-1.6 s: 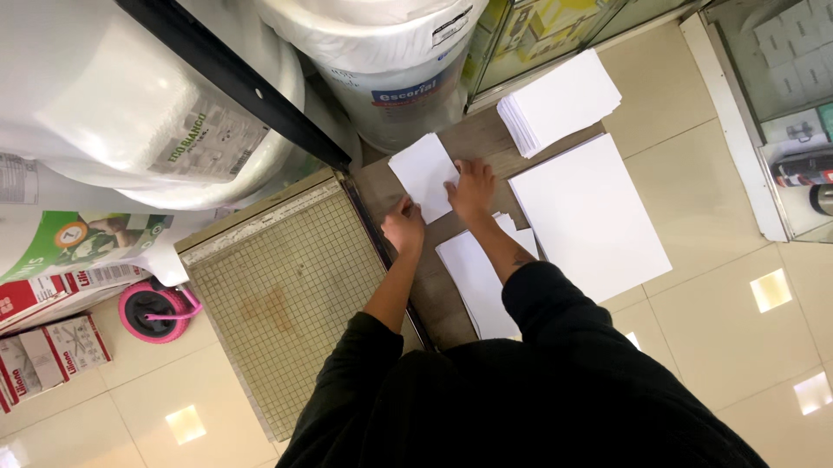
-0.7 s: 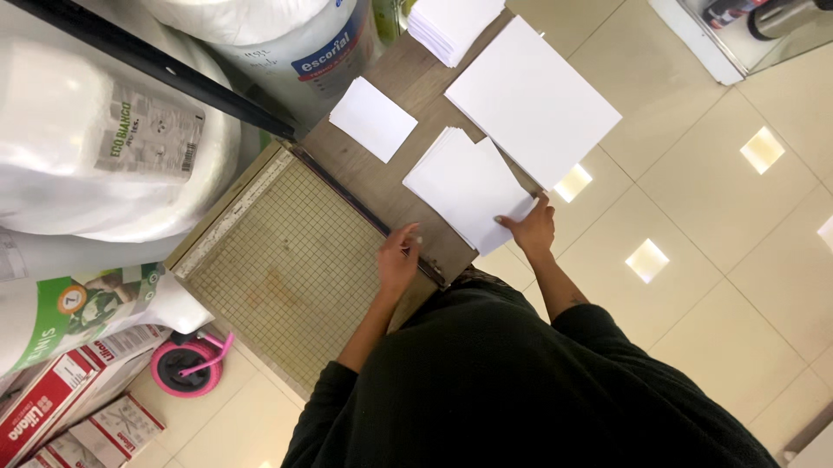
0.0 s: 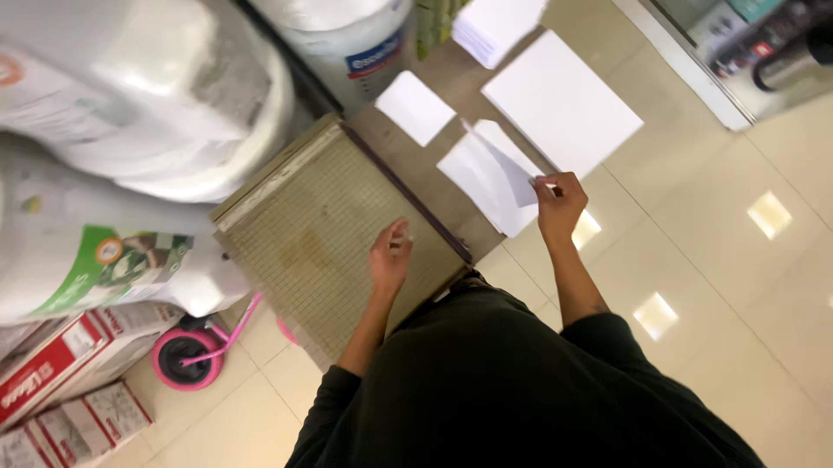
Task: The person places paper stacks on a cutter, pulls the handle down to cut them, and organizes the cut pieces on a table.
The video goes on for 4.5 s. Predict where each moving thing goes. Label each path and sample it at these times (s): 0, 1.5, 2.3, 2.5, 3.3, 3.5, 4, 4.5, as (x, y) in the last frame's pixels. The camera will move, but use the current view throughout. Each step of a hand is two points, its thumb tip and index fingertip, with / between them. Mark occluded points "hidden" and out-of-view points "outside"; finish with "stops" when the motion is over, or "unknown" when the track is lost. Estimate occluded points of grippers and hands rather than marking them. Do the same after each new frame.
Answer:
black paper cutter blade arm: (284, 52) (284, 52) (284, 52) (284, 52) (284, 52) (284, 52) outside (408, 199)
white paper sheet: (501, 159) (371, 170) (378, 158) (379, 157) (360, 151) (357, 156) (355, 159) (355, 170)
left hand: (409, 239)/(404, 220) (345, 211)/(336, 201) (363, 203)/(334, 175) (361, 201)/(336, 176) (345, 193)/(317, 166) (340, 197)/(311, 171) (342, 197)/(315, 171) (349, 204)/(324, 178)
right hand: (536, 181)/(539, 179) (414, 154)/(425, 147) (422, 153)/(428, 147) (423, 153)/(429, 147) outside outside outside (439, 248)/(432, 245)

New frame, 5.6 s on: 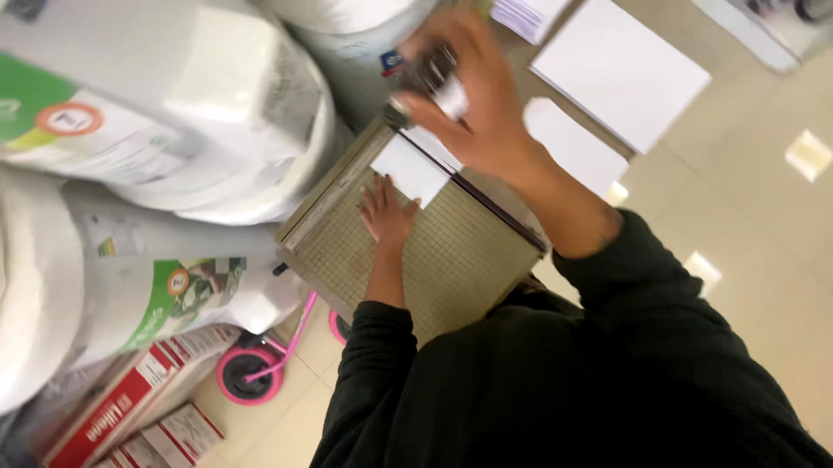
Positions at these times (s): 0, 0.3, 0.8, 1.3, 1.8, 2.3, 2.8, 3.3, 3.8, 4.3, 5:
black paper cutter blade arm: (416, 85) (319, 21) (313, 45) stops
white paper sheet: (416, 166) (412, 167) (423, 165) (433, 139) (445, 113) (453, 101) stops
white paper sheet: (579, 149) (579, 149) (579, 149) (579, 149) (579, 149) (579, 149) (570, 137) (566, 154) (579, 158) (464, 250) (390, 192)
cut white paper piece: hidden (440, 126) (446, 120) (447, 109) (451, 87) hidden hidden hidden hidden hidden hidden
left hand: (418, 198)/(385, 175) (417, 194)/(386, 172) (437, 183)/(403, 164) (459, 146)/(424, 138) (476, 104)/(437, 113) (503, 119)/(477, 107) (500, 168)/(495, 148) (473, 208)/(466, 190) (461, 221)/(450, 200) (409, 266)/(404, 259) (381, 231)/(379, 229)
right hand: (396, 91)/(413, 58) (294, 28)/outside (435, 126)/(445, 101) (466, 114)/(466, 98) (480, 110)/(471, 81) (532, 113)/(539, 83) (586, 174)/(623, 142) (604, 174)/(623, 164) (634, 156)/(634, 152) (513, 188)/(515, 163) (502, 157)/(497, 151)

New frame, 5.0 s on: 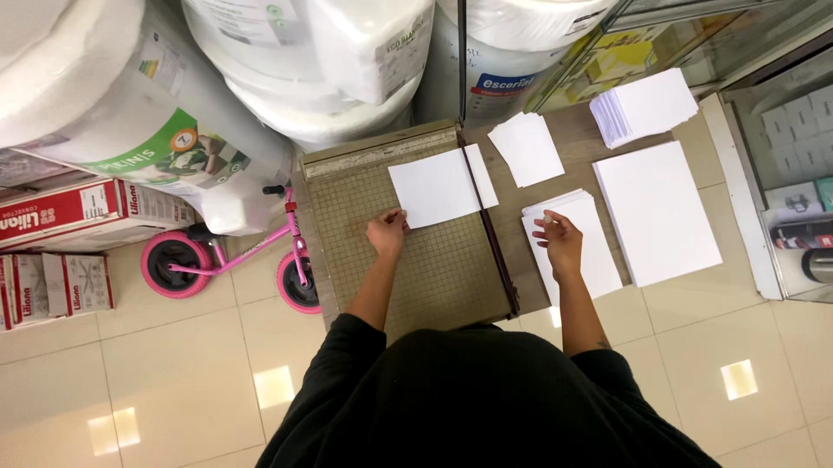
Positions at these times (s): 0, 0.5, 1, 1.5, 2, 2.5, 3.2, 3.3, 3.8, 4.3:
black paper cutter blade arm: (462, 55) (462, 55) (462, 55) (462, 55) (462, 55) outside (506, 245) (502, 246) (512, 249) (493, 37)
white paper sheet: (442, 186) (461, 176) (468, 172) (468, 172) (465, 164) (463, 166) (455, 177) (453, 177) (445, 179) (444, 184)
left hand: (405, 214)/(403, 211) (427, 192)/(420, 189) (439, 200)/(425, 163) (442, 200)/(428, 161) (441, 191)/(425, 149) (436, 193)/(422, 154) (443, 207)/(429, 169) stops
right hand: (547, 218)/(545, 211) (501, 190)/(518, 187) (506, 186)/(527, 178) (529, 159)/(551, 154) outside outside (556, 357)/(561, 346) (550, 363)/(557, 352) (562, 368)/(570, 348) (518, 39)/(508, 19)

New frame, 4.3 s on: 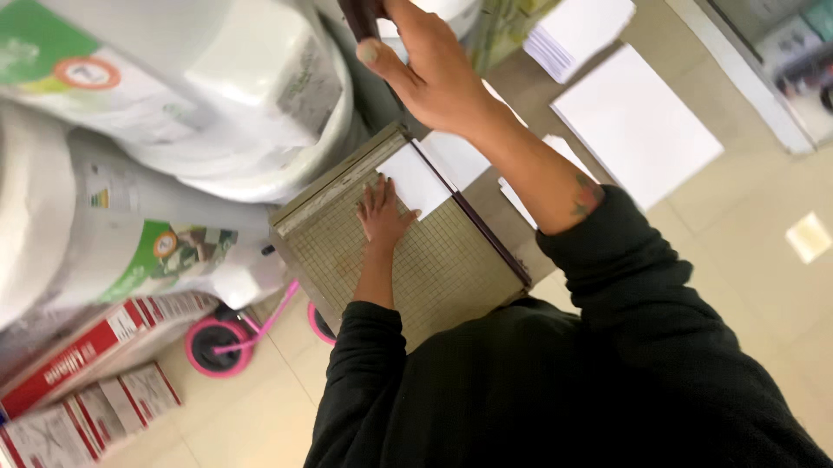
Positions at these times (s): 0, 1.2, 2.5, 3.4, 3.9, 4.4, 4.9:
black paper cutter blade arm: (371, 39) (353, 48) stops
white paper sheet: (415, 181) (448, 147) (479, 122) stops
white paper sheet: (547, 175) (547, 175) (547, 175) (565, 202) (566, 200) (590, 210) (499, 172)
cut white paper piece: (457, 155) (471, 123) (490, 128) (490, 128) (490, 128) (490, 128) hidden
left hand: (419, 210)/(389, 178) (477, 164)/(440, 143) (515, 168)/(488, 137) (545, 210)/(535, 172) (556, 215)/(547, 175) (565, 201)/(542, 175) (448, 193)/(443, 188)
right hand: (364, 48)/(361, 24) (477, 143)/(481, 132) (568, 146)/(580, 130) (601, 233)/(604, 237) (602, 235)/(608, 237) (632, 239)/(634, 241) (583, 182)/(581, 182)

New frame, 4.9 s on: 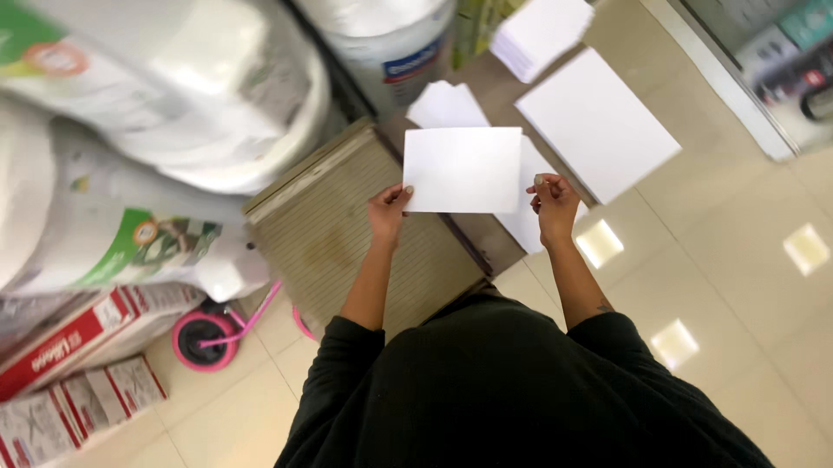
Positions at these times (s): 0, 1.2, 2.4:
white paper sheet: (462, 169) (395, 191) (399, 170)
left hand: (410, 188)/(407, 184) (369, 226)/(365, 220) (387, 218)/(360, 184)
right hand: (538, 179)/(536, 179) (447, 184)/(456, 176) (460, 152)/(463, 144)

